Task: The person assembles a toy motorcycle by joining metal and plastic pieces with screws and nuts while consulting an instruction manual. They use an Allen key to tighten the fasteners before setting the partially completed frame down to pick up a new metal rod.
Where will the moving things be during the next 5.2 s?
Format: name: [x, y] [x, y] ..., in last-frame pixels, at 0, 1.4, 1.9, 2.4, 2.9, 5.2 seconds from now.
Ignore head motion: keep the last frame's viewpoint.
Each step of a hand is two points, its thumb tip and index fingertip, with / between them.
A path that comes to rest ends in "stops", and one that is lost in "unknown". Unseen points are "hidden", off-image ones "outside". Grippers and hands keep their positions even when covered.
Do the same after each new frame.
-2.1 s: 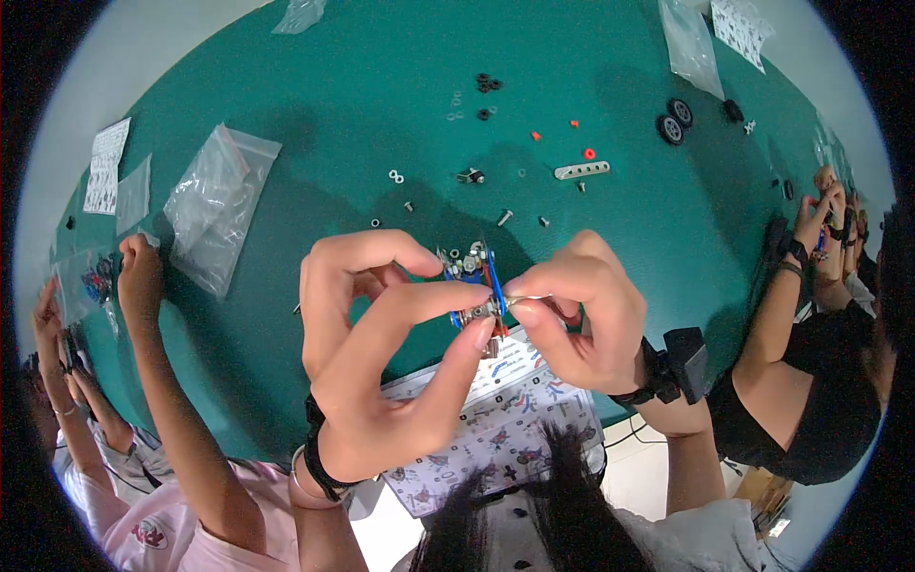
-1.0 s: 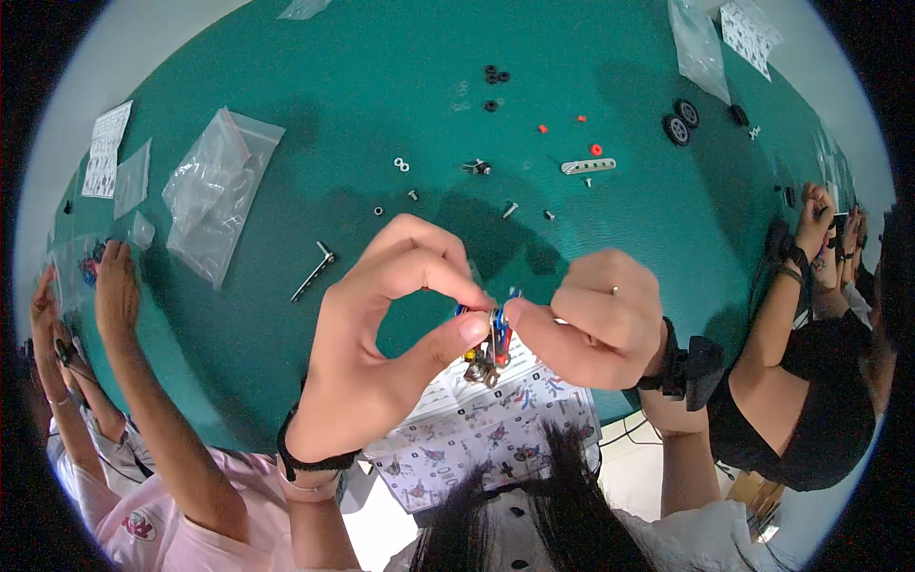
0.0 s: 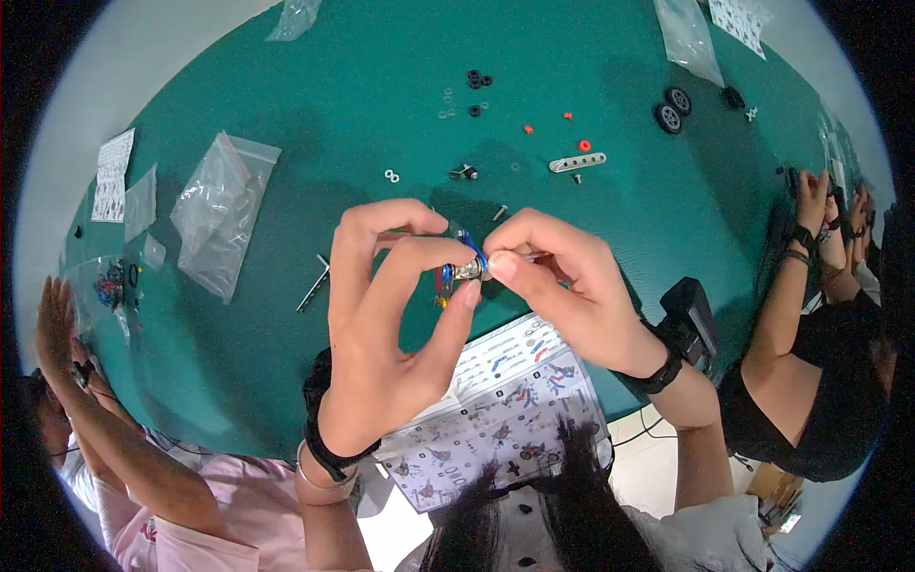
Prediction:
red and blue toy motorcycle frame: [462, 267] [455, 327] [424, 312] [402, 302] [422, 301] [439, 347]
silver Allen key: hidden hidden [511, 290] [504, 316] [514, 324] [539, 341]
left hand: [457, 289]/[459, 261] [486, 342]/[461, 277] [478, 339]/[439, 265] [417, 326]/[436, 266] [445, 332]/[457, 275] [491, 380]/[456, 291]
right hand: [494, 270]/[489, 271] [497, 327]/[491, 309] [507, 341]/[495, 245] [546, 339]/[540, 301] [540, 341]/[559, 300] [603, 299]/[568, 270]

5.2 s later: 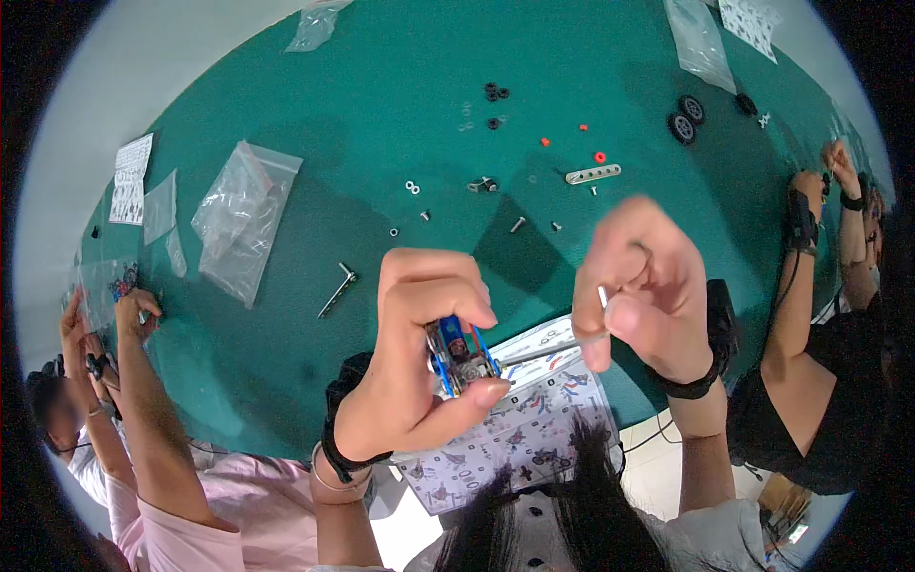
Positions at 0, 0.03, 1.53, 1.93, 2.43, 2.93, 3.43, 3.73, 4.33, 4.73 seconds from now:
red and blue toy motorcycle frame: [460, 355] [459, 355] [459, 374] [439, 344] [474, 371] [438, 312] [461, 330] [438, 288] [457, 316] [381, 339]
silver Allen key: [553, 350] [551, 346] [555, 363] [537, 352] [552, 339] [525, 305] [547, 322] [524, 277] [533, 304] [631, 226]
left hand: [508, 386]/[477, 303] [506, 386]/[474, 302] [526, 412]/[469, 323] [494, 385]/[460, 296] [525, 398]/[487, 323] [484, 347]/[461, 278] [499, 348]/[478, 285] [460, 282]/[465, 262] [498, 337]/[472, 276] [456, 371]/[408, 284]
right hand: [612, 312]/[581, 285] [607, 315]/[577, 290] [594, 347]/[576, 315] [580, 357]/[566, 321] [570, 328]/[554, 307] [574, 340]/[547, 287] [582, 276]/[549, 248] [553, 287]/[522, 262] [558, 295]/[552, 293] [620, 237]/[611, 241]

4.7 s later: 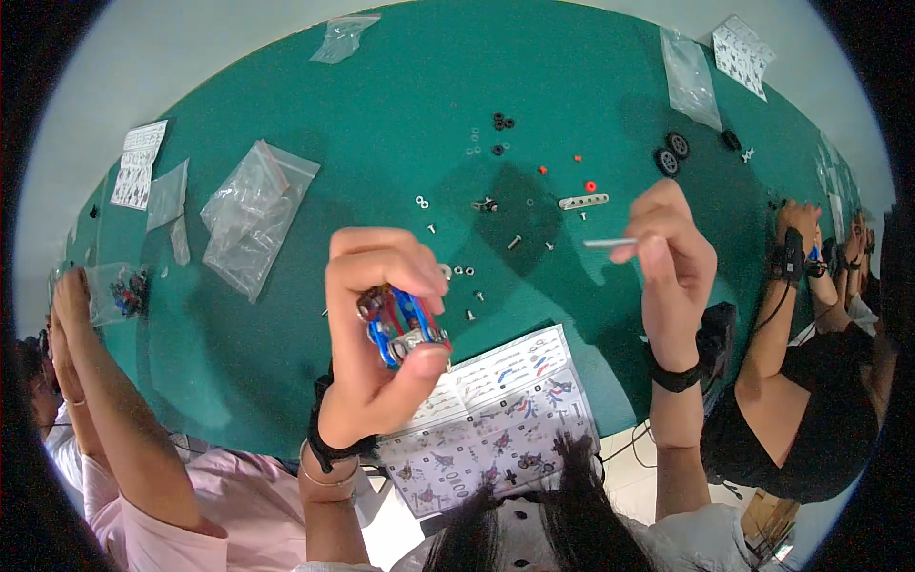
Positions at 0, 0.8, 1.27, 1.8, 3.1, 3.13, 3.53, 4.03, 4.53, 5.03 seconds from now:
red and blue toy motorcycle frame: [402, 325] [473, 280] [463, 243] [471, 252] [466, 265] [462, 261] [462, 260] [464, 260] [461, 259] [467, 246]
silver Allen key: [618, 242] hidden hidden hidden hidden hidden hidden hidden hidden [528, 256]
left hand: [467, 356]/[428, 278] [487, 297]/[478, 237] [470, 286]/[452, 236] [474, 285]/[460, 249] [452, 274]/[450, 225] [452, 272]/[449, 224] [454, 269]/[444, 218] [459, 265]/[447, 212] [448, 262]/[435, 208] [461, 268]/[440, 212]
right hand: [609, 251]/[600, 255] [489, 299]/[498, 275] [499, 279]/[489, 248] [492, 291]/[493, 244] [502, 289]/[479, 264] [500, 290]/[478, 268] [487, 300]/[471, 274] [493, 298]/[481, 236] [485, 304]/[487, 233] [507, 276]/[508, 214]

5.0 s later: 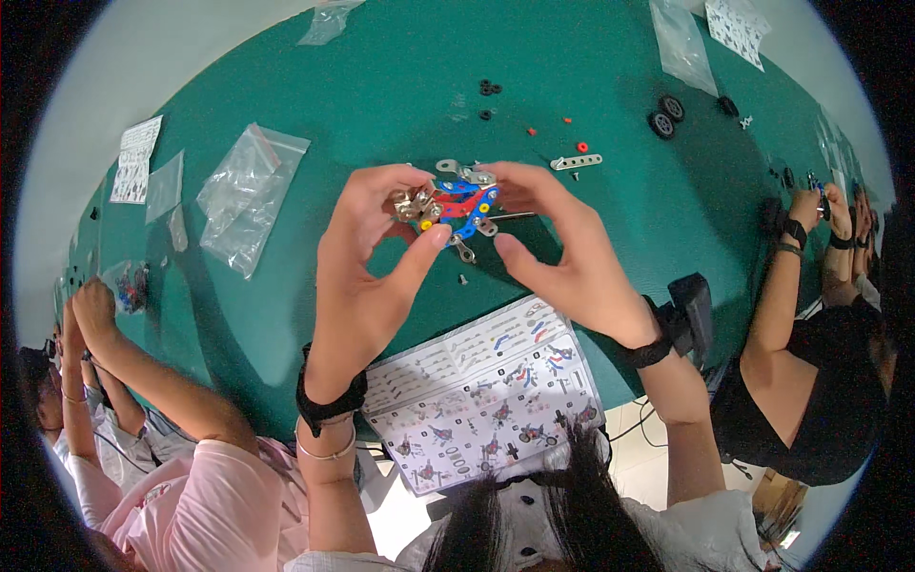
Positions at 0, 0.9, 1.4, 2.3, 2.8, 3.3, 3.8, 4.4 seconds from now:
red and blue toy motorcycle frame: [450, 206] [473, 235] [484, 244] [478, 229] [492, 221] [498, 220] [504, 205] [501, 198]
left hand: [445, 228]/[421, 172] [461, 255]/[467, 210] [461, 263]/[472, 231] [463, 252]/[453, 200] [455, 243]/[449, 210] [479, 263]/[458, 190] [394, 229]/[391, 191] [387, 225]/[381, 197]
right hand: [494, 236]/[492, 173] [500, 240]/[497, 211] [512, 223]/[519, 207] [476, 256]/[468, 210] [497, 243]/[491, 202] [505, 234]/[492, 196] [508, 205]/[506, 179] [519, 184]/[504, 173]

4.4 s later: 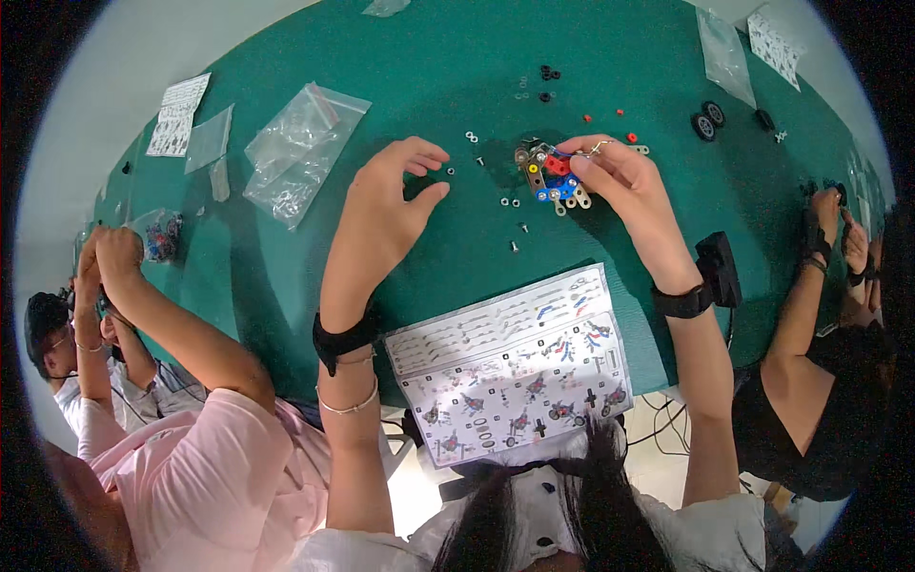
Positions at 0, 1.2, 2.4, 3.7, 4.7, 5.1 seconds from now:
red and blue toy motorcycle frame: [555, 173] [549, 177] [537, 186] [520, 196] [527, 205] [527, 195]
left hand: [441, 188]/[437, 161] [391, 194]/[400, 176] [480, 183]/[470, 148] [488, 184]/[472, 175] [512, 188]/[505, 181] [489, 200]/[482, 189]
right hand: [574, 161]/[559, 151] [565, 167]/[555, 155] [553, 181]/[545, 166] [536, 203]/[529, 160] [523, 218]/[511, 191] [526, 216]/[513, 176]

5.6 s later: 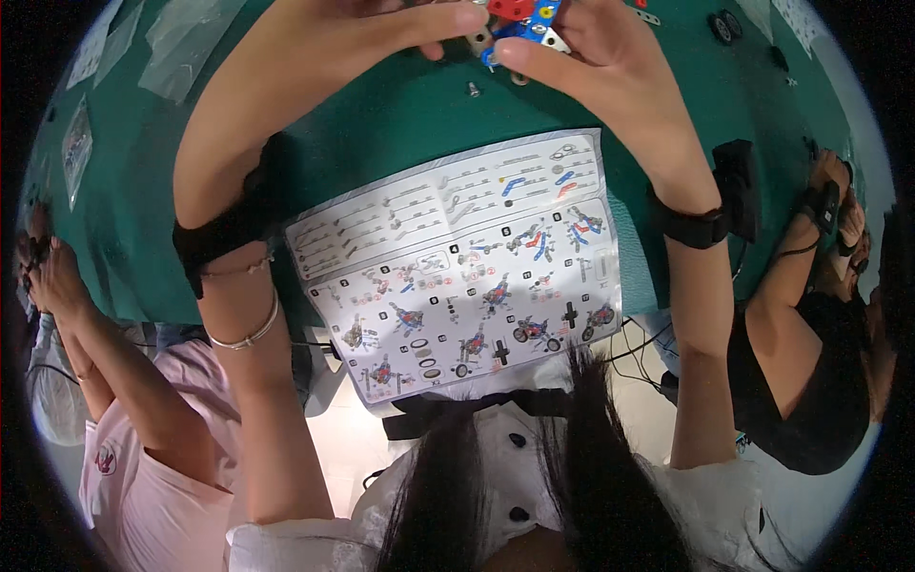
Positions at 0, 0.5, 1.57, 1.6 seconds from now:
left hand: [478, 15]/[468, 10] [495, 23]/[480, 18] outside outside
right hand: [506, 49]/outside [505, 42]/outside [514, 18]/outside [523, 13]/outside

